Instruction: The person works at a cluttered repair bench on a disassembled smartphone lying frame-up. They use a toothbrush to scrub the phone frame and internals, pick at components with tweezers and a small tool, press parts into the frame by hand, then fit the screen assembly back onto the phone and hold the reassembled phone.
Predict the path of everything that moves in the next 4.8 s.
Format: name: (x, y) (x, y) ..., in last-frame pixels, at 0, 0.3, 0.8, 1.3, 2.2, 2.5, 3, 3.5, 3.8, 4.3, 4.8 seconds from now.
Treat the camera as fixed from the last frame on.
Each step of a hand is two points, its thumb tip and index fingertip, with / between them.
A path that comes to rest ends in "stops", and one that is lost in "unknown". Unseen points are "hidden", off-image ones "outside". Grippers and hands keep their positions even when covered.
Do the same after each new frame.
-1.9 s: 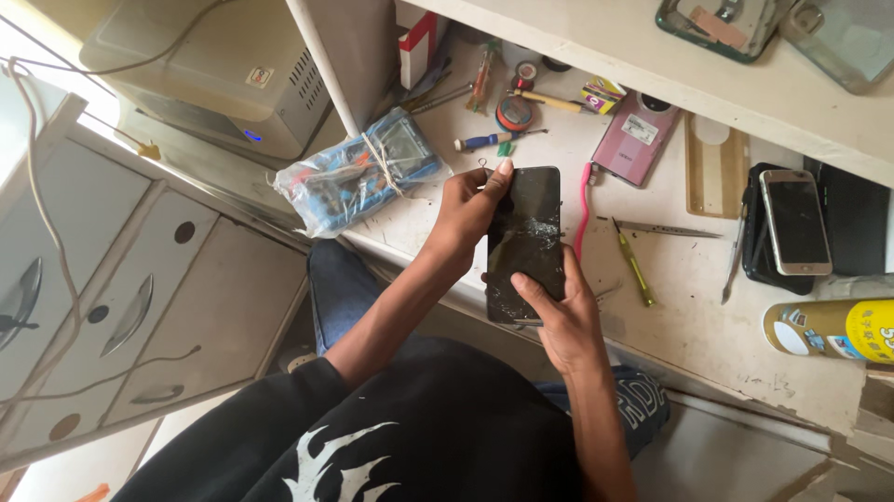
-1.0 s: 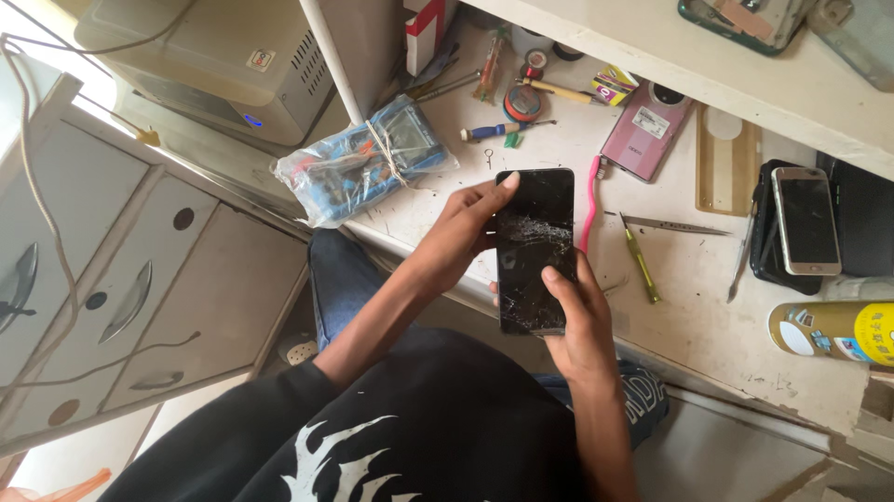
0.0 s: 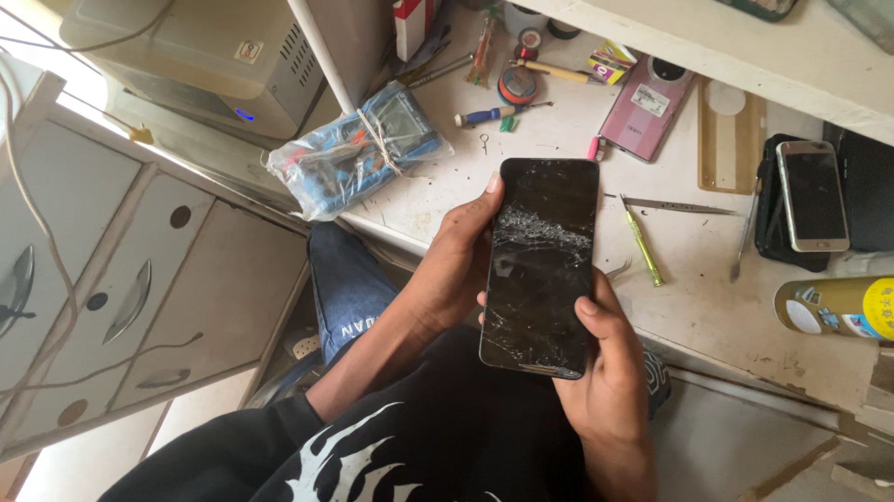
cracked black phone screen: (541, 266) (505, 244) (698, 215) (809, 167) (819, 160) (824, 152) stops
left hand: (492, 180)/(538, 221) (457, 182)/(497, 187) (466, 220)/(491, 215) (443, 243)/(468, 242) (442, 245)/(466, 246) (450, 248)/(468, 250) (456, 261)/(460, 244) stops
right hand: (584, 307)/(545, 249) (520, 318)/(529, 273) (701, 269)/(692, 258) (840, 153)/(814, 150) (840, 156)/(866, 149) (779, 235)/(781, 224) (562, 289)/(561, 266) (599, 211)/(593, 196) (593, 211)/(585, 195) (575, 213)/(578, 210) (747, 151)/(754, 166)

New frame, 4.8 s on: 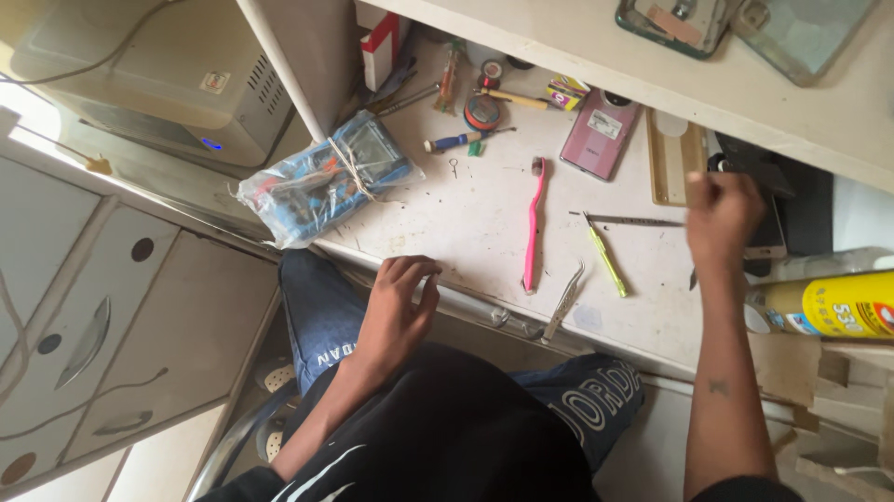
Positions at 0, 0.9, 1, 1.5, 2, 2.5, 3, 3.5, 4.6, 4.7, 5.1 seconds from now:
pink toothbrush: (534, 224) (534, 224) (534, 224) (534, 224) (530, 216) (536, 219) (533, 212) (534, 212) (514, 197) stops
curved metal tweezers: (563, 304) (573, 298) (571, 299) (569, 294) (571, 297) (566, 296) (565, 296) (560, 292) (685, 296) stops
left hand: (432, 285)/(438, 269) (429, 290)/(433, 271) (430, 289)/(435, 272) (513, 269)/(489, 254) (511, 228)/(495, 231) (516, 227)/(497, 227) (518, 231)/(502, 232) (509, 243)/(496, 242) (495, 233)/(496, 199) stops
right hand: (693, 167)/(700, 181) (536, 311)/(571, 288) (530, 311)/(564, 286) (535, 300)/(563, 276) (530, 286)/(558, 264) (532, 285)/(559, 263) (539, 288)/(561, 267) (537, 289)/(557, 268) (613, 189)/(635, 179) (584, 142)/(627, 122) (543, 126)/(626, 79)

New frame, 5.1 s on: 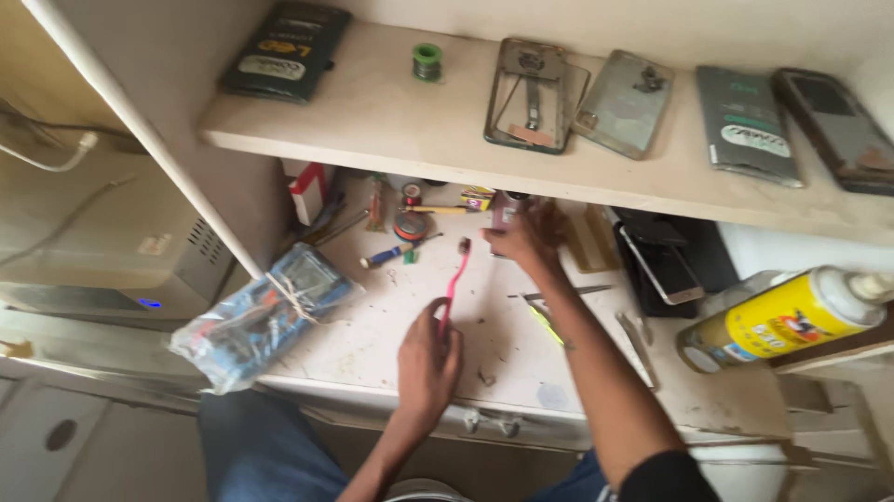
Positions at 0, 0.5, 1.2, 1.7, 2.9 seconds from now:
pink toothbrush: (451, 290) (392, 251) (370, 271) stops
pink-backed smartphone: (511, 219) (540, 239) (479, 414) (474, 430) (479, 416)
left hand: (454, 330)/(443, 300) (390, 299)/(386, 271) (454, 371)/(446, 332) (461, 374)/(460, 338) (485, 361)/(463, 305)
right hand: (473, 229)/(531, 180) (529, 207)/(536, 217) (532, 425)/(472, 405) (530, 414)/(462, 412) (532, 406)/(464, 405)

